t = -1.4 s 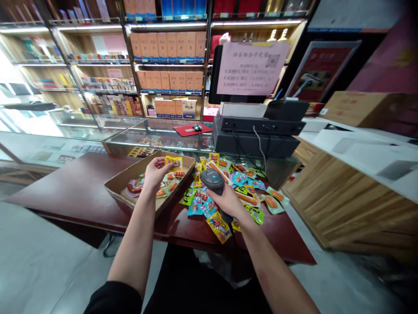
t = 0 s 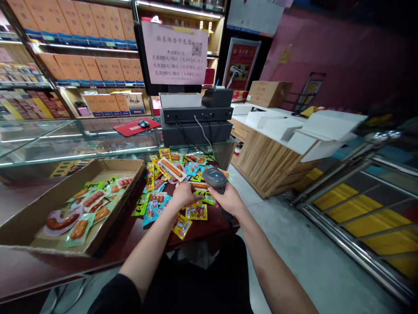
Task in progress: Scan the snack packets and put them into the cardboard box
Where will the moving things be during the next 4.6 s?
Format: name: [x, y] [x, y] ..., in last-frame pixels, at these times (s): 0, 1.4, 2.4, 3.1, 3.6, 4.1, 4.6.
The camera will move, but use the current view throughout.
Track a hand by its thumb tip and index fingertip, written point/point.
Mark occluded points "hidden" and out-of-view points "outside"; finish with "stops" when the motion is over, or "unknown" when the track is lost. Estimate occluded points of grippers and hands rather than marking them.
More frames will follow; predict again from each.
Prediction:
gray barcode scanner: [215, 180] [176, 186] [152, 188] [205, 182] [213, 189] [196, 191] [189, 187]
green snack packet: [204, 197] [150, 175] hidden hidden hidden hidden hidden
small yellow snack packet: hidden hidden [186, 200] [186, 200] [190, 197] [169, 183] [164, 178]
left hand: [201, 198]/[194, 194] [157, 176]/[152, 174] [82, 186]/[76, 183] [184, 185]/[181, 181] [188, 199]/[186, 195] [174, 184]/[171, 181] [170, 178]/[168, 177]
right hand: [208, 188]/[211, 188] [171, 197]/[173, 194] [147, 201]/[149, 192] [199, 193]/[201, 191] [206, 198]/[209, 201] [190, 202]/[192, 197] [184, 198]/[185, 190]

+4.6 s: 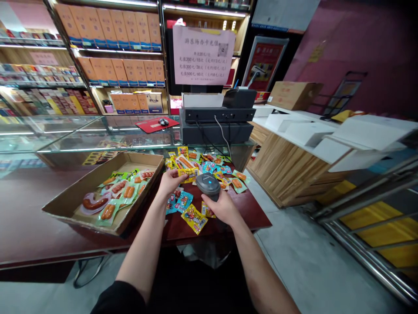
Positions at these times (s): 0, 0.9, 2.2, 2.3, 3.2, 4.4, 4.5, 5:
gray barcode scanner: [208, 185] [205, 178] [227, 167] [228, 167] [215, 166] [208, 159] [201, 159] [186, 158]
blue snack packet: [208, 167] [208, 167] [208, 167] [208, 167] [197, 157] [186, 148] [174, 149] hidden
left hand: [189, 175]/[187, 173] [185, 169]/[182, 168] [197, 159]/[193, 156] [200, 159]/[196, 156] [199, 161]/[196, 160] [186, 149]/[180, 150] [174, 148]/[166, 150] [132, 150]/[125, 150]
right hand: [203, 195]/[204, 187] [199, 188]/[201, 186] [221, 176]/[224, 178] [223, 174]/[225, 176] [212, 173]/[212, 171] [202, 167]/[203, 165] [195, 167]/[197, 167] [180, 168]/[183, 168]

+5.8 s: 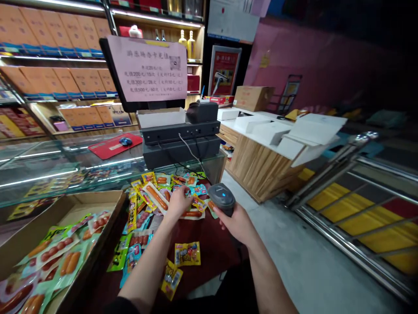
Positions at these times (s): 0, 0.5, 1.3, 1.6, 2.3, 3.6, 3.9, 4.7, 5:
gray barcode scanner: [221, 197] [219, 200] [162, 202] [162, 201] hidden [190, 194] [184, 196] [172, 189] [173, 188]
small yellow snack packet: [198, 203] [195, 204] [144, 191] [145, 192] [97, 205] [85, 233] stops
long yellow snack packet: hidden hidden hidden hidden hidden hidden [153, 189] [146, 181] [145, 182]
left hand: [193, 196]/[190, 192] [191, 201]/[189, 198] [138, 194]/[134, 192] [137, 194]/[134, 192] [79, 210]/[73, 210] [154, 201]/[160, 195] [145, 194]/[145, 191] [131, 188]/[131, 186] [133, 187]/[133, 186]
right hand: [215, 207]/[218, 209] [213, 209]/[216, 210] [157, 216]/[162, 208] [157, 214]/[163, 208] unknown

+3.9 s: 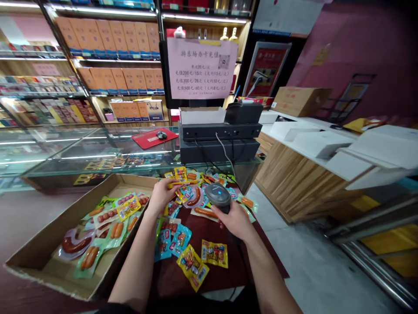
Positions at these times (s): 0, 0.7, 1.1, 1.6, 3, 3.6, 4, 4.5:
gray barcode scanner: [218, 196] [209, 187] [210, 186] [203, 188] [231, 198] [227, 201] [215, 199] [200, 200]
long yellow snack packet: [183, 183] [179, 175] [178, 175] [167, 177] [127, 219] stops
red curved sausage packet: [193, 196] [193, 196] [193, 196] [193, 196] [196, 192] [196, 191] [185, 180] [179, 179]
left hand: [180, 186]/[179, 183] [171, 178]/[170, 177] [173, 178]/[171, 177] [158, 181]/[156, 181] [202, 197]/[196, 193] [199, 198]/[195, 198] [184, 184]/[180, 179] [176, 185]/[172, 180]
right hand: [212, 206]/[215, 206] [202, 197]/[204, 194] [203, 197]/[206, 198] [195, 199]/[199, 199] [224, 208]/[227, 209] [222, 211]/[225, 210] [209, 210]/[213, 210] [193, 213]/[199, 211]

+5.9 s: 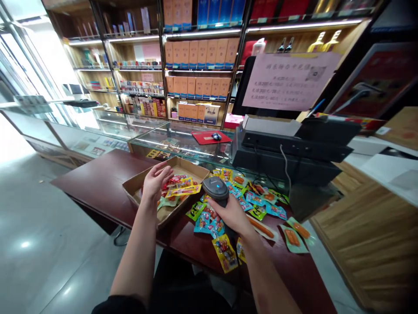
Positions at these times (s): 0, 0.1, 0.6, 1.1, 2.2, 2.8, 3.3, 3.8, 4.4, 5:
gray barcode scanner: [216, 189] [221, 191] [288, 217] [304, 226] [286, 213] [269, 201] [268, 200] [232, 188] [246, 191] [281, 202]
long sausage in clear wrapper: [261, 228] [261, 228] [261, 228] [263, 227] hidden hidden hidden hidden [172, 186] [172, 186]
long yellow snack packet: hidden hidden hidden hidden [249, 214] [244, 196] [243, 195] [190, 172] hidden hidden
left hand: [171, 168]/[167, 163] [179, 169]/[175, 164] [259, 203]/[254, 196] [255, 232]/[261, 223] [243, 216]/[242, 211] [249, 200]/[244, 193] [249, 201]/[244, 195] [194, 177]/[191, 170] [211, 179]/[209, 172] [233, 190]/[232, 182]
right hand: [209, 200]/[212, 200] [214, 201]/[217, 201] [276, 221]/[279, 224] [290, 229]/[294, 235] [274, 217]/[276, 219] [260, 208]/[262, 211] [259, 206]/[261, 211] [225, 197]/[227, 198] [238, 198]/[240, 199] [273, 208]/[275, 209]

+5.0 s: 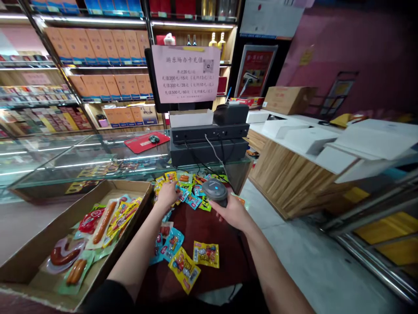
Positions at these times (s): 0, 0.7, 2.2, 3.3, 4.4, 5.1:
gray barcode scanner: [215, 191] [194, 176] [199, 175] [203, 174] [191, 184] [192, 184]
blue snack packet: [180, 191] [174, 171] [102, 212] stops
small yellow snack packet: [171, 177] [171, 177] [171, 177] [172, 181] [167, 179] [155, 182]
left hand: [180, 193]/[178, 184] [174, 170]/[172, 170] [116, 190]/[113, 190] [176, 180]/[167, 177] [166, 178]/[159, 178] [155, 180]/[147, 181]
right hand: [210, 201]/[213, 200] [194, 185]/[193, 181] [196, 187]/[195, 178] [201, 185]/[199, 177] [190, 196]/[186, 185] [190, 196]/[186, 185]

